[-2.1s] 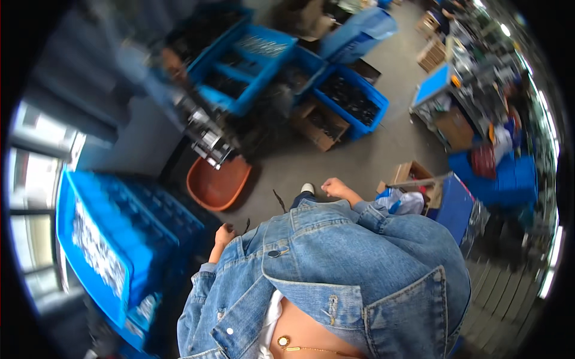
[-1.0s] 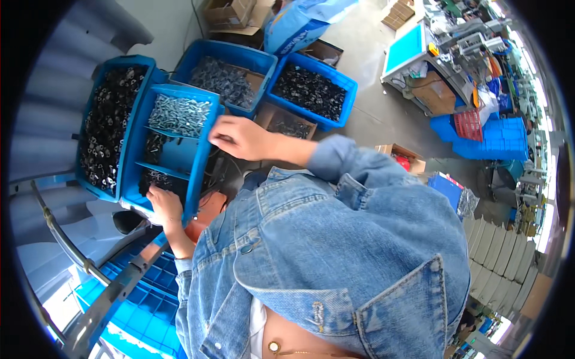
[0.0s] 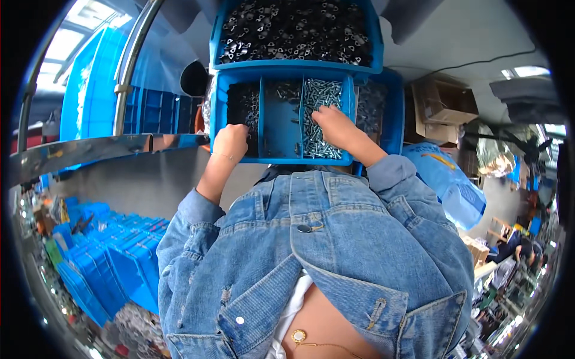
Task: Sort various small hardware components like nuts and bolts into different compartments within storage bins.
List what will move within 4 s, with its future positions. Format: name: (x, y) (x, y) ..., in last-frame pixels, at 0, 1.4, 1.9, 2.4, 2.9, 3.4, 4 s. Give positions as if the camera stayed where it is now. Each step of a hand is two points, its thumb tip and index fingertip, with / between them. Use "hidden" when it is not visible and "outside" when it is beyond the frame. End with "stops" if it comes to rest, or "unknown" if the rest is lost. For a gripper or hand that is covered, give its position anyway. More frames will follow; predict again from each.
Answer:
handful of black brackets and screws: hidden hidden (335, 108) (313, 131) (230, 73) hidden hidden
left hand: (241, 136)/(244, 136) (284, 119)/(280, 115) (270, 127)/(268, 119) (280, 135)/(289, 124) (213, 170)/(212, 149) (209, 163)/(207, 139) (81, 43)/(73, 30)
right hand: (323, 126)/(317, 121) (337, 22)/(348, 18) (336, 89)/(332, 97) (314, 116)/(305, 118) (229, 52)/(217, 65) (299, 94)/(298, 86) (326, 140)/(320, 129)

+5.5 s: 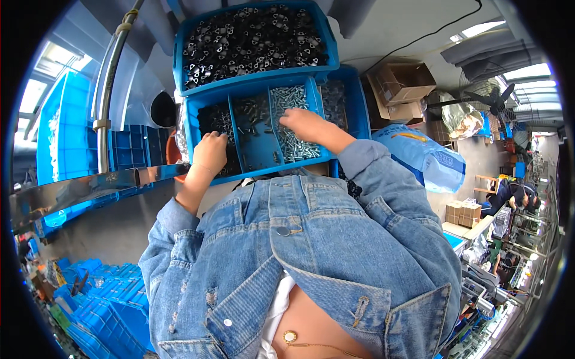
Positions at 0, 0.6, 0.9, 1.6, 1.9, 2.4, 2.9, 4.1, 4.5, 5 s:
handful of black brackets and screws: hidden (302, 129) hidden hidden hidden hidden (256, 110) hidden hidden hidden
left hand: (217, 149)/(219, 145) (199, 135)/(204, 143) (214, 128)/(217, 138) (252, 136)/(250, 138) (256, 144)/(254, 144) (297, 123)/(297, 114) (232, 118)/(243, 101) (198, 189)/(189, 161) (217, 148)/(221, 134) (221, 147)/(221, 147)
right hand: (293, 129)/(288, 126) (296, 111)/(305, 123) (284, 140)/(290, 139) (285, 36)/(291, 36) (295, 44)/(297, 49) (293, 104)/(277, 101) (259, 95)/(247, 99) (194, 79)/(197, 66) (295, 114)/(292, 106) (292, 112)/(290, 110)

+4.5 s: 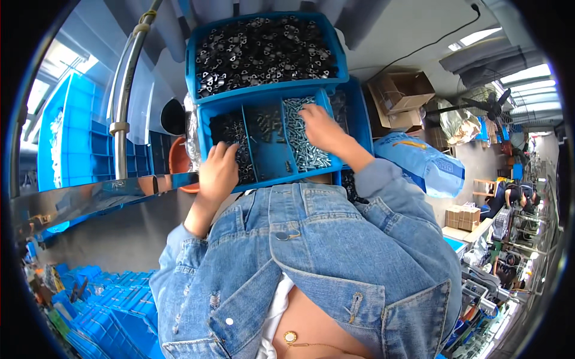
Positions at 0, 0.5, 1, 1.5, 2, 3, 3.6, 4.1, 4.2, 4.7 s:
handful of black brackets and screws: hidden hidden (313, 121) (315, 86) (316, 57) (303, 133) hidden hidden hidden hidden
left hand: (231, 156)/(235, 143) (233, 155)/(233, 155) (221, 152)/(226, 153) (262, 145)/(259, 144) (267, 159)/(261, 154) (235, 192)/(235, 183) (210, 198)/(200, 169) (218, 177)/(217, 162) (230, 162)/(235, 144) (222, 152)/(222, 150)
right hand: (307, 124)/(304, 116) (302, 123)/(300, 120) (318, 119)/(307, 117) (306, 57)/(318, 58) (310, 55)/(308, 64) (303, 115)/(295, 122) (169, 81)/(169, 89) (313, 122)/(311, 110) (305, 135)/(301, 124) (281, 141)/(282, 134)

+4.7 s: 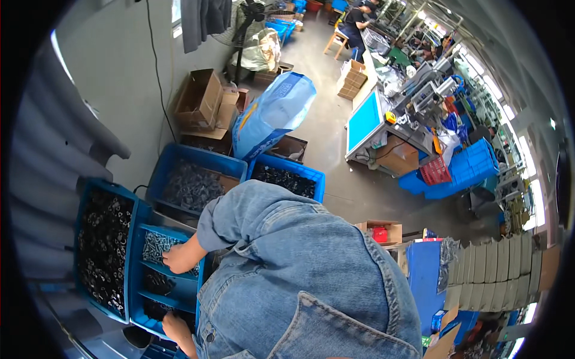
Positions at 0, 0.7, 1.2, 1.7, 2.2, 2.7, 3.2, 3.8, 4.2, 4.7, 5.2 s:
handful of black brackets and screws: hidden hidden hidden hidden hidden (122, 235) (163, 260) (128, 335) hidden hidden hidden
left hand: (175, 316)/(174, 315) (171, 318)/(168, 315) (170, 320)/(166, 315) (152, 305)/(157, 304) (170, 283)/(170, 282) (160, 298)/(157, 298) (157, 292)/(149, 283) (205, 346)/(180, 343) (201, 349)/(185, 347) (162, 310)/(145, 299) (163, 311)/(160, 309)
right hand: (180, 267)/(176, 262) (172, 259)/(168, 256) (184, 258)/(183, 258) (179, 256)/(176, 256) (108, 222)/(118, 220) (115, 238)/(120, 242) (151, 254)/(152, 266) (114, 327)/(120, 332) (141, 275)/(136, 271) (174, 260)/(168, 255) (165, 259)/(162, 256)

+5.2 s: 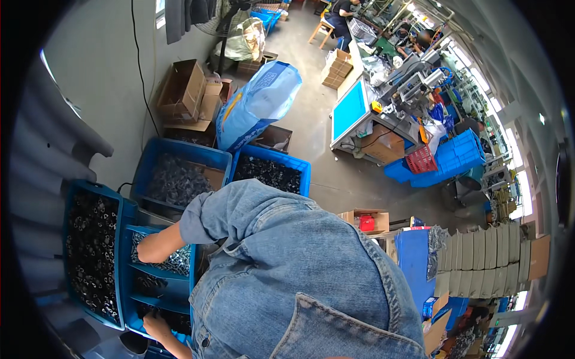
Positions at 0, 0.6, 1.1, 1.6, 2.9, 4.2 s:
left hand: (157, 314)/(154, 312) (143, 312)/(147, 309) (143, 277)/(142, 278) (145, 279)/(144, 281) (142, 324)/(138, 325) (205, 345)/(182, 342)
right hand: (154, 260)/(152, 257) (131, 244)/(142, 248) (119, 250)/(118, 242) (97, 213)/(98, 211) (128, 277)/(127, 289) (98, 314)/(98, 314)

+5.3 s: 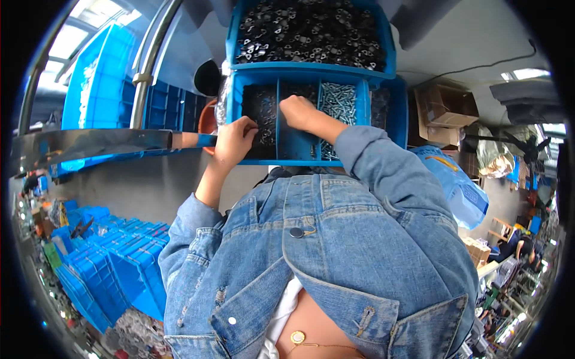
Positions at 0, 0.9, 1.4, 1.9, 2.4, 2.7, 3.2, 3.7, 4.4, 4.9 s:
handful of black brackets and screws: hidden hidden hidden hidden hidden (345, 108) (337, 122) hidden hidden hidden
left hand: (253, 128)/(255, 127) (283, 113)/(283, 112) (291, 105)/(289, 106) (296, 135)/(289, 128) (276, 128)/(271, 123) (315, 117)/(312, 108) (283, 129)/(289, 121) (223, 167)/(224, 138) (233, 163)/(232, 163) (81, 47)/(70, 38)
right hand: (291, 113)/(288, 113) (345, 112)/(339, 110) (332, 108)/(332, 105) (343, 33)/(343, 34) (356, 43)/(350, 45) (353, 97)/(339, 92) (340, 106)/(327, 105) (198, 46)/(206, 59) (368, 108)/(369, 104) (348, 47)/(351, 42)

